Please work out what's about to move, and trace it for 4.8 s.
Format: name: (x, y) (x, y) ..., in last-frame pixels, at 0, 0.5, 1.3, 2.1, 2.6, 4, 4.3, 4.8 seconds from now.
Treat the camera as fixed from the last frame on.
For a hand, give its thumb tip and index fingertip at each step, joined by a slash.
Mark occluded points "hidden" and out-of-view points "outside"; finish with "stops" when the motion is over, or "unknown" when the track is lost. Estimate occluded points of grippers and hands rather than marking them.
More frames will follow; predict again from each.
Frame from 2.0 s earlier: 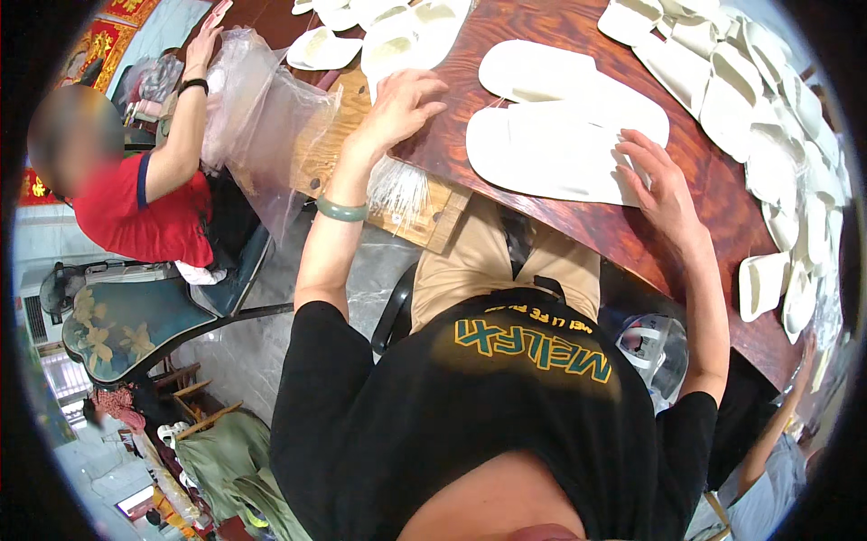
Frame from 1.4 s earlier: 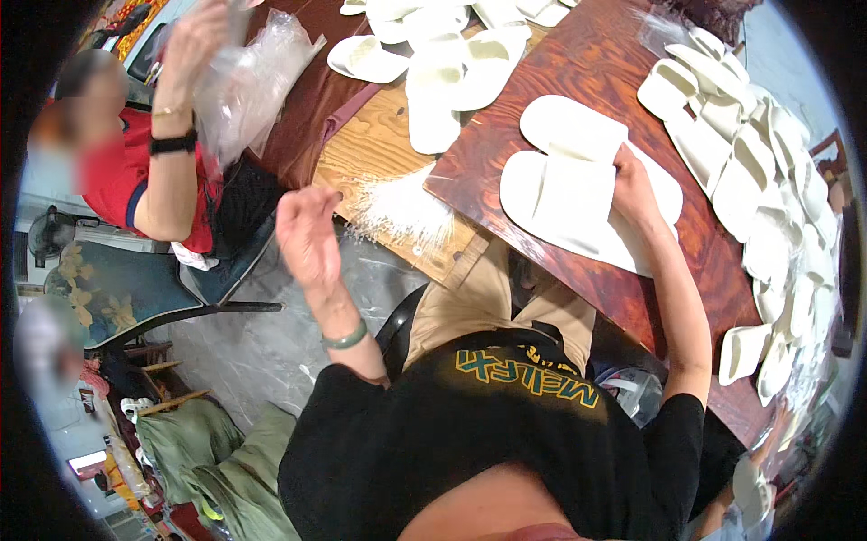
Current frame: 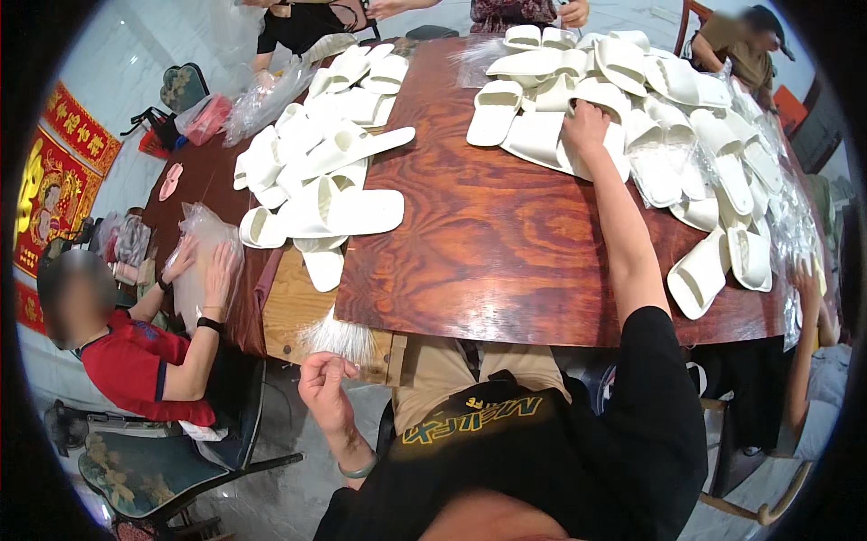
white slipper: (599, 128) (588, 141) (476, 276) (483, 271) (483, 271) (484, 271) (486, 271) (484, 256)
white slipper: (545, 139) (535, 136) (511, 220) (517, 196) stops
thin plastic tie: hidden (399, 344) hidden (496, 311) (489, 308) hidden hidden (398, 267)
left hand: (335, 358)/(333, 357) (396, 346)/(396, 341) (433, 313)/(434, 315) (487, 316)/(486, 306) (469, 318)/(472, 313) (450, 295)/(449, 281) (463, 292)/(463, 275) (380, 260)/(392, 265)
right hand: (563, 116)/(574, 107) (561, 135)/(567, 117) (496, 303)/(495, 280) (504, 311)/(490, 301) (531, 270)/(511, 279) (558, 256)/(547, 251) (508, 272)/(500, 267) (548, 250)/(536, 243)

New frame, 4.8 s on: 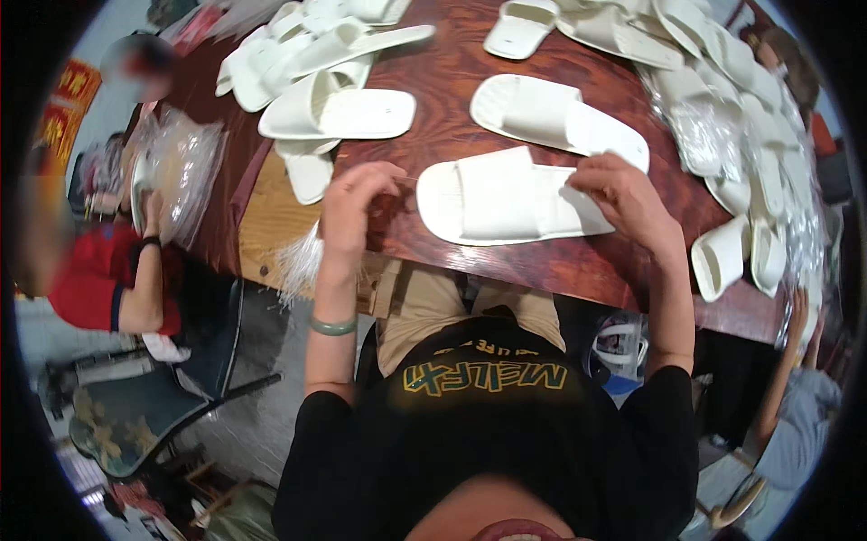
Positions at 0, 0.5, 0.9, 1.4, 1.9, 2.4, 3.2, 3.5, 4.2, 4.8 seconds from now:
thin plastic tie: (409, 183) (480, 130) (483, 133) (480, 119) (477, 107) (489, 74) (492, 81) stops
left hand: (388, 172)/(402, 179) (500, 92)/(503, 97) (506, 103)/(511, 100) (519, 110)/(526, 97) (478, 84)/(481, 84) (478, 71)/(481, 58) (479, 73)/(487, 78) (482, 78)/(487, 78) (484, 82)/(484, 76) (481, 79)/(481, 74)
right hand: (589, 195)/(576, 184) (632, 157)/(628, 141) (615, 146)/(612, 138) (574, 113)/(563, 107) (586, 108)/(582, 98) (505, 80)/(497, 79) (508, 83)/(502, 79) (510, 82)/(506, 80) (508, 90)/(508, 89) (509, 90)/(509, 88)

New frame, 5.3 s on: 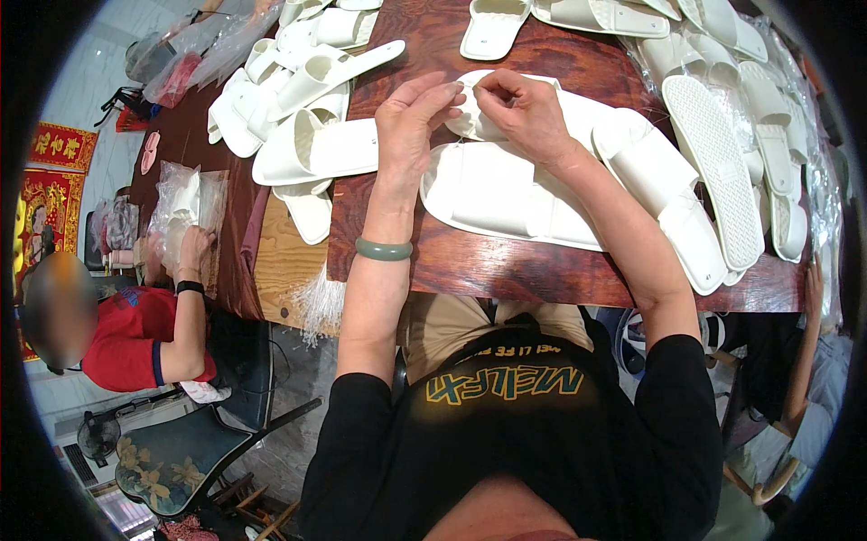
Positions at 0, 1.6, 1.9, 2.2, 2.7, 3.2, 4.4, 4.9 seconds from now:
white slipper: (509, 195) (461, 193) (276, 133) (268, 128) (259, 129) (259, 129) (259, 129) hidden
white slipper: (555, 112) (483, 111) (345, 107) (260, 74) (274, 70) (274, 70) hidden hidden
white slipper: (714, 169) (714, 169) (714, 169) (714, 169) (722, 170) (594, 235) (537, 231) (537, 231)
thin plastic tie: hidden (387, 237) (395, 245) (402, 253) (414, 266) hidden (542, 294) (571, 302)
left hand: (447, 89)/(444, 77) (379, 223)/(373, 211) (383, 228)/(379, 218) (398, 219)/(393, 209) (402, 221)/(400, 212) (438, 245)/(435, 235) (512, 295)/(505, 265) (540, 306)/(539, 283)
right hand: (482, 93)/(482, 92) (500, 124)/(491, 119) (315, 81)/(301, 72) (274, 87)/(278, 82) (720, 154)/(744, 145) (636, 283)/(630, 272) (579, 283)/(562, 235) (596, 318)/(590, 313)

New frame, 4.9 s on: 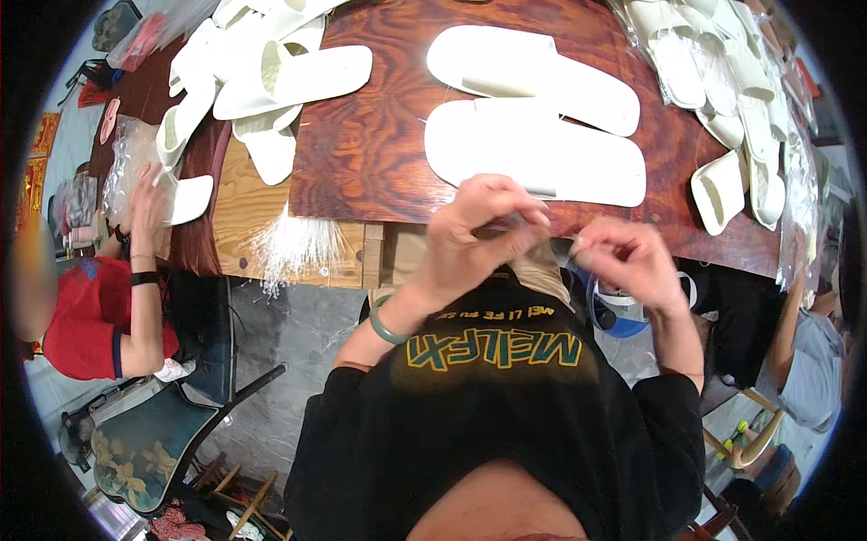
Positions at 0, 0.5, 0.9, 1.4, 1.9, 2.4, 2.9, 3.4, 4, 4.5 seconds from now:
thin plastic tie: (562, 233) (426, 122) (425, 114) (432, 109) (439, 105) (446, 105) (464, 106) (457, 89) stops
left hand: (530, 234)/(530, 207) (471, 168)/(479, 147) (476, 168)/(488, 148) (474, 168)/(483, 157) (478, 166)/(482, 149) (415, 117)/(423, 117) (453, 40)/(448, 42) (457, 42)/(465, 46) (460, 46)/(466, 50) (447, 42)/(447, 37)
right hand: (586, 253)/(579, 248) (547, 168)/(541, 163) (529, 165)/(521, 150) (528, 165)/(522, 147) (527, 167)/(518, 152) (598, 163)/(593, 160) (617, 115)/(609, 100) (616, 135)/(610, 126) (605, 124)/(602, 114) (553, 79)/(544, 73)

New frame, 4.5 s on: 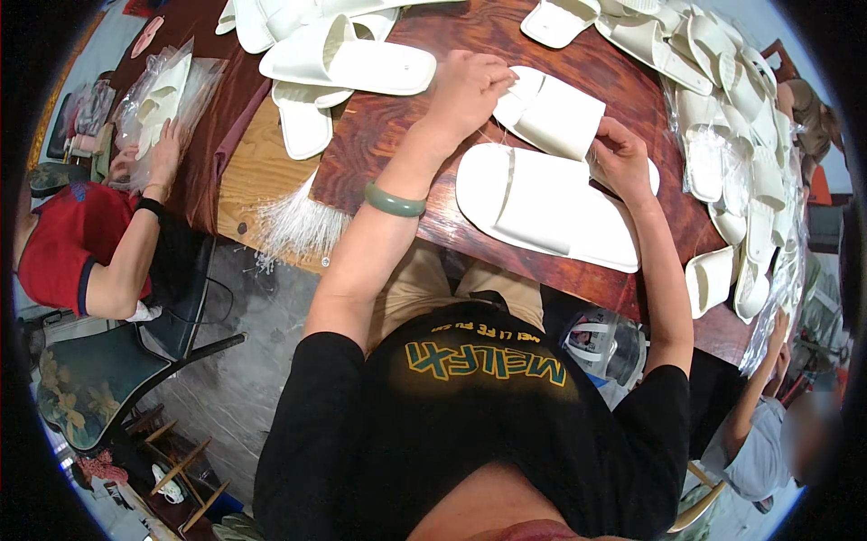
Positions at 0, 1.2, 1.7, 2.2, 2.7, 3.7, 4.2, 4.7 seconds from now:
white slipper: (549, 206) (549, 206) (549, 206) (549, 206) (549, 206) (549, 206) (549, 206) (531, 185)
white slipper: (569, 124) (592, 134) (592, 134) (592, 134) (592, 134) (592, 134) (592, 134) (543, 118)
thin plastic tie: (504, 122) (512, 65) (514, 73) (515, 72) (515, 71) (517, 69) hidden hidden
left hand: (510, 77)/(511, 72) (501, 61)/(515, 66) (506, 73)/(514, 63) (507, 71)/(520, 72) (507, 72)/(518, 72) (510, 77)/(520, 70) (429, 25)/(432, 15) (215, 197)/(233, 190)
right hand: (591, 141)/(585, 133) (526, 72)/(522, 66) (524, 79)/(528, 74) (525, 79)/(526, 75) (524, 80)/(524, 77) (523, 80)/(522, 79) (552, 67)/(551, 56) (552, 136)/(576, 94)

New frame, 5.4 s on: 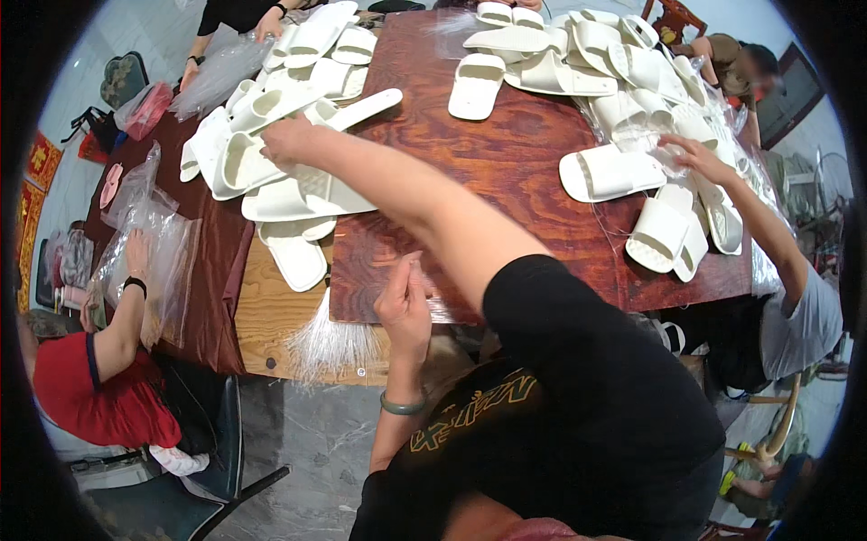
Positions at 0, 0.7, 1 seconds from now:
white slipper: (278, 108) (313, 92) (313, 92)
white slipper: (661, 227) (665, 232) (638, 233)
right hand: (276, 158)/(270, 147) (658, 227)/(665, 183) (616, 216)/(608, 185)

